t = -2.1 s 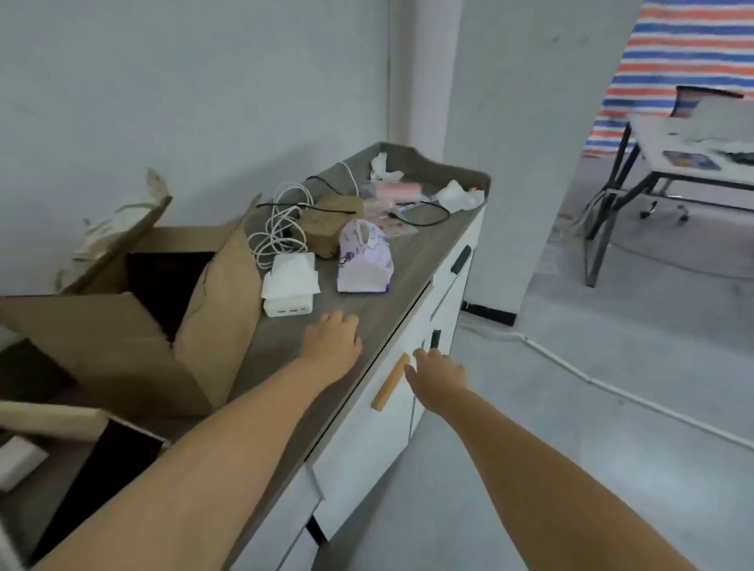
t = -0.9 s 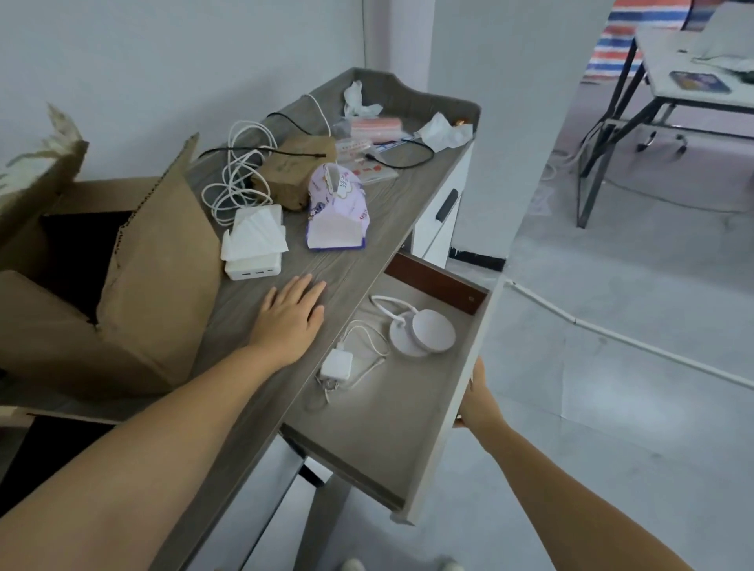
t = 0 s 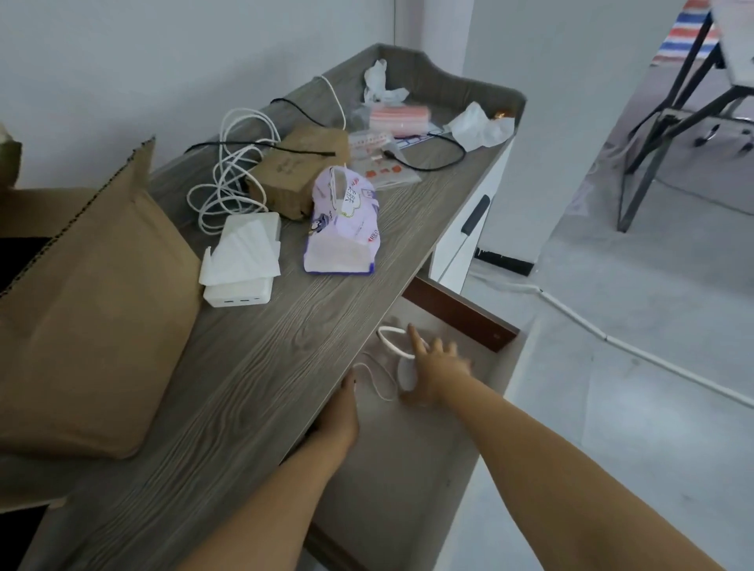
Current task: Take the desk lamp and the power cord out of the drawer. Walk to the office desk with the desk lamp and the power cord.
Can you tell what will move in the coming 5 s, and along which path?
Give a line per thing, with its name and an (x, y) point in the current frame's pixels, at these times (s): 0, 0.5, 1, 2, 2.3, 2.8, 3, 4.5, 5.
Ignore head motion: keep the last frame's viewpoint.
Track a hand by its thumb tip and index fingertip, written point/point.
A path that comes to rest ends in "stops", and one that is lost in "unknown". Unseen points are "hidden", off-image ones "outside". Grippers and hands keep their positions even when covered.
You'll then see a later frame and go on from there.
white gooseneck desk lamp: (411, 367) (436, 329) (523, 429) (424, 370) (395, 360) (693, 381) outside outside outside
white power cord with plug adapter: (381, 413) (388, 439) (341, 314) (289, 330) (293, 330) (578, 331) outside outside outside
white-fronted drawer with wooden handle: (406, 441) (406, 441) (395, 429) (371, 410) (356, 396) (407, 301) (407, 301) hidden hidden
right hand: (403, 395)/(412, 320) (411, 352)/(455, 272) (515, 387)/(514, 409) (432, 328)/(415, 352) (392, 315)/(384, 337) (650, 342)/(711, 332) outside outside outside

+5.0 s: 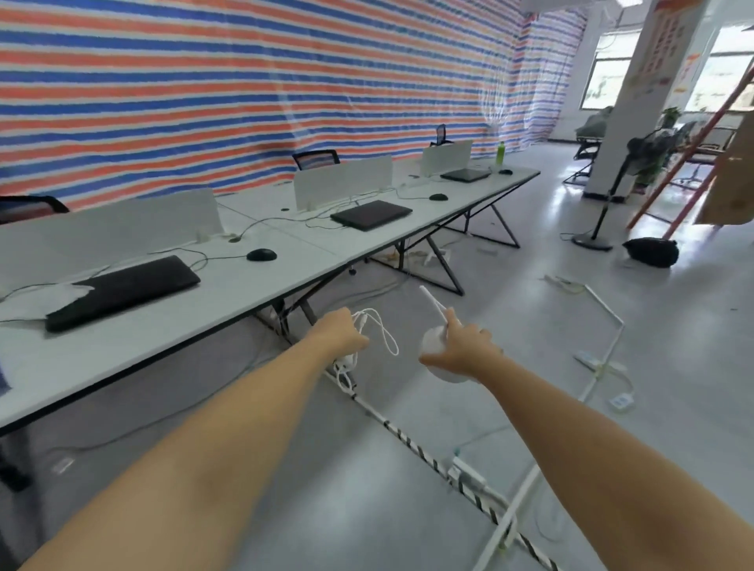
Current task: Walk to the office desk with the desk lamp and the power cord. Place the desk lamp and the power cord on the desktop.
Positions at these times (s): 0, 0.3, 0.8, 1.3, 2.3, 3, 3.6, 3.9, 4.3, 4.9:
white gooseneck desk lamp: (438, 348) (445, 272) (481, 229) (493, 202) (505, 172) (470, 164) (453, 177) stops
white power cord with plug adapter: (356, 346) (388, 262) (440, 221) (463, 196) (482, 176) (451, 168) (443, 181) (443, 184) (444, 186) (442, 173)
left hand: (363, 340)/(351, 334) (395, 261)/(387, 256) (443, 222)/(437, 219) (466, 199)/(462, 195) (482, 177)/(477, 177) (451, 168)/(444, 170) (443, 186)/(438, 186) (442, 188)/(436, 189) (434, 181)/(427, 182) (433, 190)/(433, 190)
right hand: (415, 360)/(446, 310) (429, 277)/(457, 249) (470, 232)/(488, 215) (483, 204)/(498, 192) (501, 177)/(506, 168) (466, 167)/(466, 160) (454, 183)/(446, 178) (453, 185)/(445, 178) (445, 170)/(439, 168) (438, 169)/(432, 170)

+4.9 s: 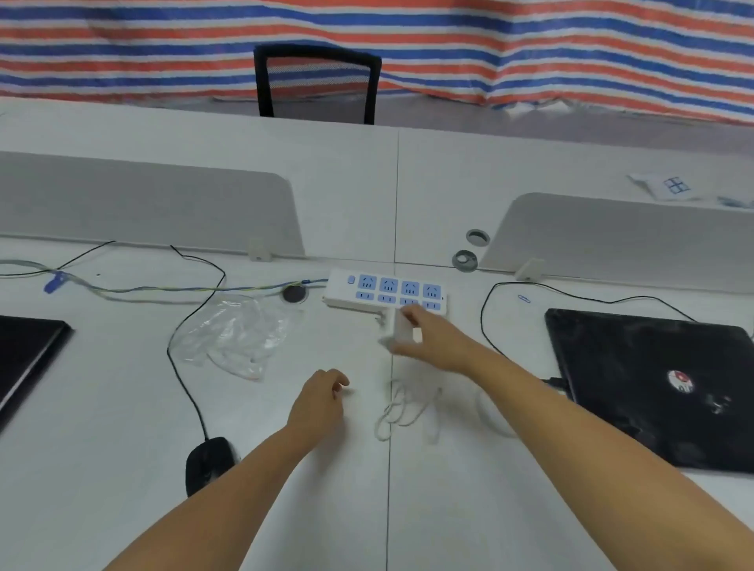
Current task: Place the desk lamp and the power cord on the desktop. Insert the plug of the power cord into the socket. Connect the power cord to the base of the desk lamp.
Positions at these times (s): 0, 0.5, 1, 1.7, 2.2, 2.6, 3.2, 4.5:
white gooseneck desk lamp: (495, 412) (495, 412) (495, 412) (495, 412) (495, 412) (495, 412) (494, 393) (554, 378)
white power cord with plug adapter: (398, 371) (449, 340) (410, 336) (400, 342) (401, 328) (398, 333) (405, 330) (434, 360)
left hand: (328, 393)/(344, 383) (379, 433)/(390, 397) (373, 444)/(390, 441) (396, 429)/(405, 430) (413, 371)/(421, 372) (448, 390)/(451, 398) (443, 390)/(445, 401) (511, 338)/(477, 355)
right hand: (385, 344)/(393, 319) (441, 291)/(449, 275) (418, 289)/(427, 277) (414, 294)/(421, 287) (405, 296)/(416, 294) (554, 349)/(541, 334) (470, 416)/(513, 362) (524, 426)/(554, 308)

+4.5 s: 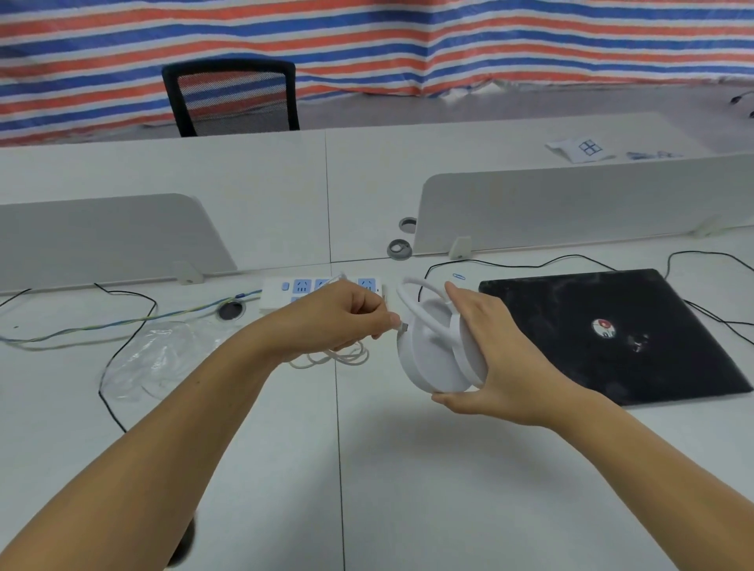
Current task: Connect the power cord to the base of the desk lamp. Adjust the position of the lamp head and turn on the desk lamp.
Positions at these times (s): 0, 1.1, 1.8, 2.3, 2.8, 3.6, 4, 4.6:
white gooseneck desk lamp: (438, 346) (433, 386) (439, 381) (442, 370) (440, 337) (447, 331) (453, 326) (454, 323)
white power cord with plug adapter: (336, 351) (347, 328) (353, 336) stops
left hand: (403, 317)/(369, 338) (369, 373)/(377, 377) (454, 419)/(427, 370) (459, 386)/(423, 377) (470, 399)/(423, 342) (462, 398)/(426, 346) (464, 399)/(423, 342) (464, 398)/(424, 337)
right hand: (430, 397)/(439, 281) (440, 415)/(425, 349) (438, 388)/(447, 343) (444, 362)/(438, 328) (453, 305)/(421, 262) (493, 280)/(475, 304) (500, 273)/(481, 290) (524, 288)/(495, 295)

